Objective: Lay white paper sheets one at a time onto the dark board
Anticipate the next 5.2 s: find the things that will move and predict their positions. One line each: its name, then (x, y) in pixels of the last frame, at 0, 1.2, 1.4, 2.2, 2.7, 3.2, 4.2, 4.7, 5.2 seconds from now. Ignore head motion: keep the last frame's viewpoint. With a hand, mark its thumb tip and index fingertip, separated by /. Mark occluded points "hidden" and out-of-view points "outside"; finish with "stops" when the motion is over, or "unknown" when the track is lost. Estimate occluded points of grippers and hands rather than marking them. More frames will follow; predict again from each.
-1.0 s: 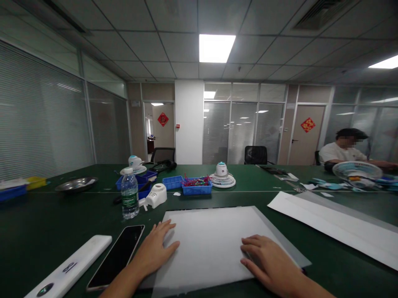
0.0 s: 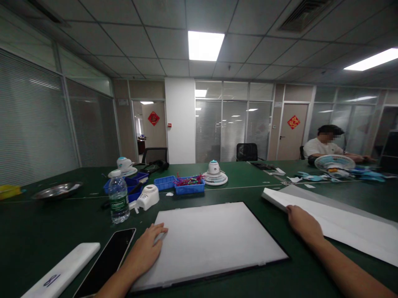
white paper sheet: (333, 219) (213, 238) (210, 240) (207, 238) stops
translucent gray sheet: (339, 206) (339, 206) (339, 206) (306, 217) (268, 206) (214, 223) (207, 235) stops
left hand: (160, 243)/(167, 230) (166, 239)/(167, 228) (163, 239)/(166, 227) (159, 236)/(165, 230) (160, 235)/(166, 231) (160, 234)/(165, 226) (157, 240)/(164, 226) (163, 237)/(166, 229) (163, 238)/(166, 230)
right hand: (288, 208)/(286, 210) (242, 249)/(231, 239) (245, 238)/(237, 233) (278, 218)/(279, 214) (272, 211)/(266, 201) (260, 227)/(256, 228) (254, 224)/(251, 218) (255, 226)/(255, 216) unknown

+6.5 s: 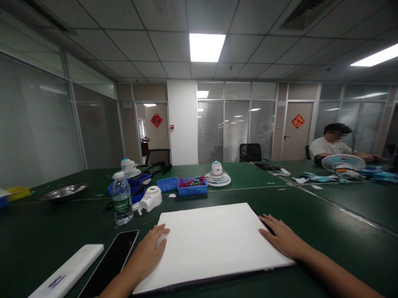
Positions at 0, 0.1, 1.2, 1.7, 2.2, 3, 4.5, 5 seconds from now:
dark board: (210, 245) (210, 245) (213, 241) (216, 239) (230, 229) (234, 221) (315, 225) (314, 251)
white paper sheet: (210, 241) (210, 241) (213, 237) (216, 235) (228, 225) (232, 218) (298, 202) (317, 208)
translucent gray sheet: (211, 239) (211, 239) (214, 235) (217, 233) (229, 225) (232, 217) (302, 201) (328, 202)
left hand: (166, 240)/(169, 232) (166, 240)/(169, 232) (169, 240)/(170, 227) (175, 251)/(175, 229) (182, 260)/(192, 255) (184, 247)/(193, 241) (158, 239)/(161, 229) (159, 238)/(162, 229)
right hand: (260, 230)/(260, 219) (260, 230)/(260, 219) (266, 214)/(260, 215) (269, 215)/(269, 209) (280, 213)/(277, 210) (256, 239)/(252, 238) (348, 231)/(337, 219) (363, 259)/(336, 225)

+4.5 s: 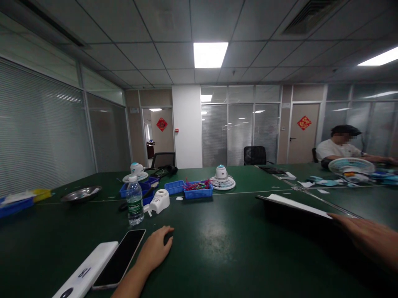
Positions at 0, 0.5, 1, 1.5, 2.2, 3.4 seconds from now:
dark board: (314, 228) (310, 249) (246, 258) (240, 255) stops
white paper sheet: (300, 206) (317, 211) (344, 226) stops
translucent gray sheet: hidden hidden (243, 240) (235, 238) (234, 248) (240, 248)
translucent gray sheet: (305, 204) (327, 206) (346, 220) stops
left hand: (171, 237)/(172, 229) (172, 236)/(173, 229) (177, 227)/(183, 231) (187, 248)/(190, 241) (195, 252)/(197, 236) (202, 256)/(198, 230)
right hand: (344, 233)/(335, 222) (351, 256)/(329, 226) outside/(248, 291) (262, 232)/(267, 215) (270, 231)/(273, 216) (305, 225)/(308, 218)

